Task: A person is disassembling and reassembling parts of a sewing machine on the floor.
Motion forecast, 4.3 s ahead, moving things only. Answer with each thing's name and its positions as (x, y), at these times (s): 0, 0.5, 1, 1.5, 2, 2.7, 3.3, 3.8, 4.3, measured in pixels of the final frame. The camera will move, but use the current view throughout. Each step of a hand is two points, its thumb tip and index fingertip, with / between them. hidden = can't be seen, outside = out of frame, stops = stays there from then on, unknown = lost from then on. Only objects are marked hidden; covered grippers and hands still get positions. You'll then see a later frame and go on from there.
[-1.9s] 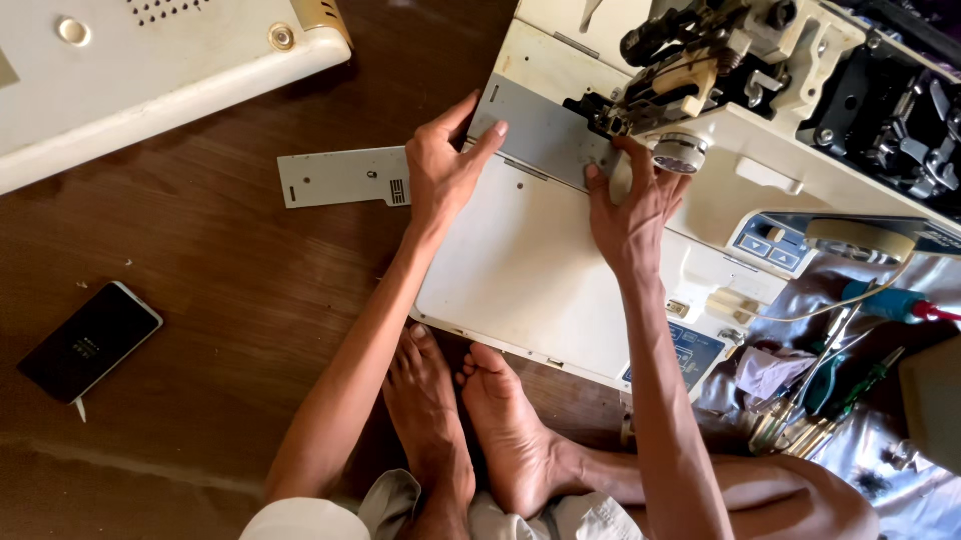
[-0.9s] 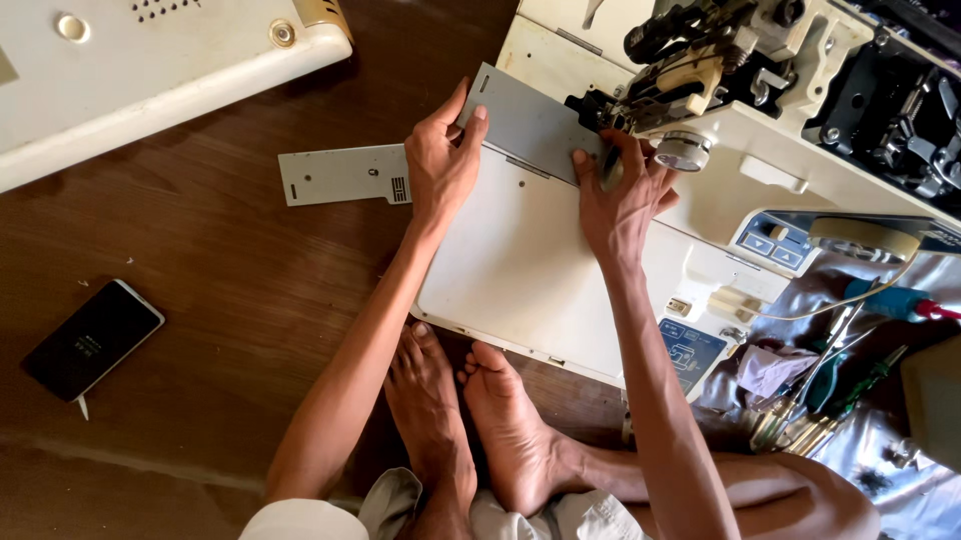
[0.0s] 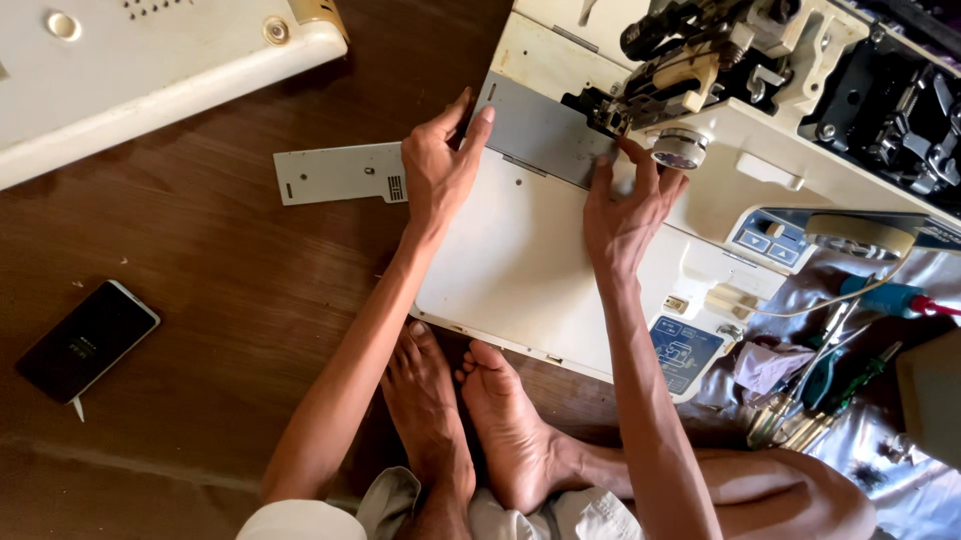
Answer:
slotted metal needle plate: (341, 174) (341, 174) (319, 176) (323, 182) (294, 161) (553, 141) (549, 110) (552, 95) (558, 78)
left hand: (488, 112)/(471, 92) (310, 127)/(291, 102) (296, 210)/(270, 155) (302, 216)/(268, 164) (250, 163)/(200, 115) (500, 127)/(486, 73) (497, 86)/(492, 40) (496, 71)/(512, 35) (502, 57)/(506, 41)
right hand: (605, 161)/(620, 141) (443, 165)/(445, 137) (397, 207)/(384, 146) (395, 215)/(376, 138) (357, 124)/(351, 131) (626, 158)/(631, 153) (618, 136)/(688, 142) (609, 157)/(616, 140) (606, 142)/(633, 132)

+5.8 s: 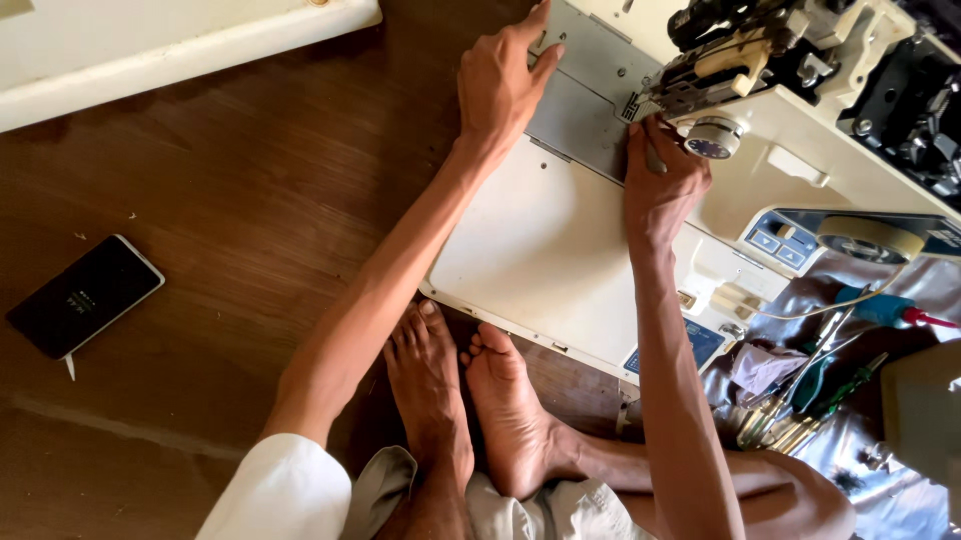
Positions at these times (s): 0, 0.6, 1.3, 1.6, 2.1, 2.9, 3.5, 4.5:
slotted metal needle plate: (598, 60) (613, 60) (612, 55) (614, 56) (625, 58) stops
small flat metal screwdriver key: (655, 159) (637, 124) (616, 83) (616, 78) (632, 78) (631, 77) stops
left hand: (557, 46)/(543, 1) (608, 91)/(617, 52) (634, 88)/(635, 79) (636, 85)/(640, 62) (652, 71)/(656, 66) (656, 76)/(653, 57) (654, 72)/(637, 66) (648, 72)/(643, 66)
right hand: (638, 129)/(645, 117) (643, 135)/(650, 118) (651, 147)/(656, 131) (656, 146)/(659, 131) (660, 148)/(654, 151) (658, 151)/(655, 156) (659, 151)/(658, 157) (700, 152)/(690, 144)

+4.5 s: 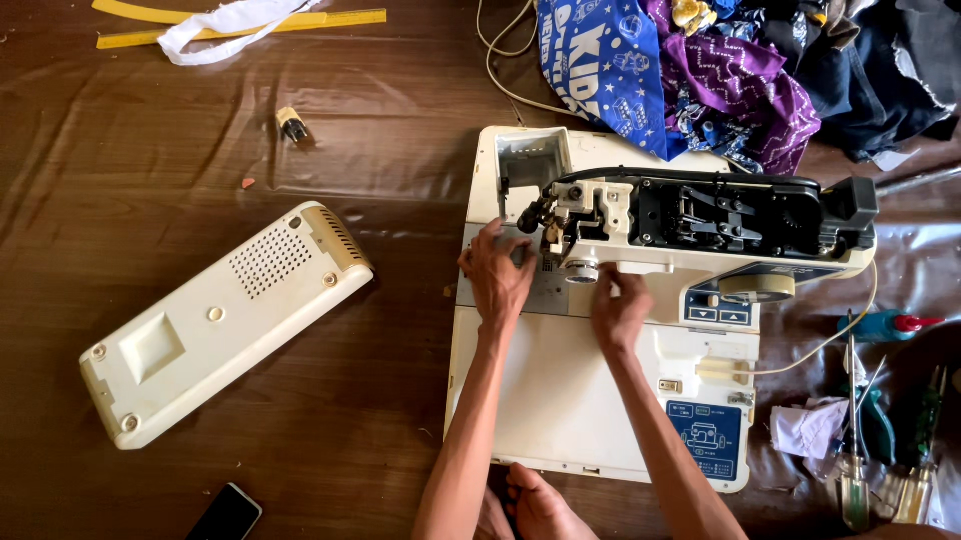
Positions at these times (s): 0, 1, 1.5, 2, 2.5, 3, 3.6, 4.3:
small flat metal screwdriver key: (520, 253) (518, 253) (518, 255) (517, 254) (498, 273) (477, 294) (468, 240) (471, 239)
left hand: (533, 248)/(528, 246) (538, 246)/(525, 242) (535, 247)/(527, 250) (534, 246)/(528, 246) (509, 294)/(510, 273) (497, 291)/(496, 287) (478, 246)/(483, 239) (483, 244)/(485, 241)
right hand: (604, 274)/(597, 271) (609, 295)/(612, 287) (611, 295)/(611, 288) (609, 300)/(607, 289) (544, 309)/(540, 301) (489, 281)/(490, 276) (511, 295)/(505, 288) (515, 294)/(508, 290)

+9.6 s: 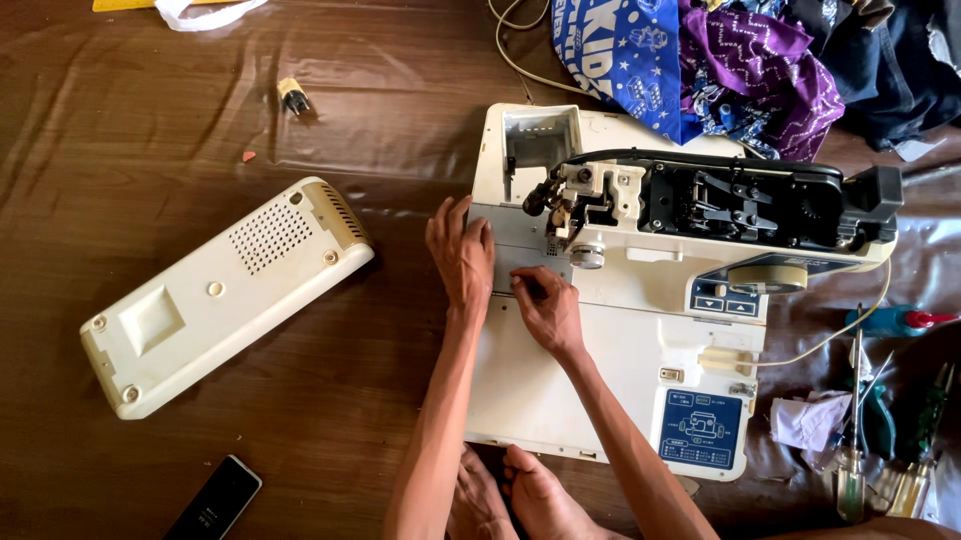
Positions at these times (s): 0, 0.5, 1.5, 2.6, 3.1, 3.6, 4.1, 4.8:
left hand: (487, 226)/(486, 225) (487, 224)/(484, 223) (488, 226)/(487, 225) (488, 227)/(486, 225) (539, 296)/(536, 271) (803, 404)/(824, 387) (817, 454)/(823, 445) (844, 460)/(911, 411)
right hand: (515, 282)/(509, 276) (516, 282)/(510, 278) (519, 282)/(512, 277) (520, 282)/(513, 277) (587, 347)/(579, 331) (846, 422)/(856, 404) (888, 425)/(886, 416) (939, 427)/outside

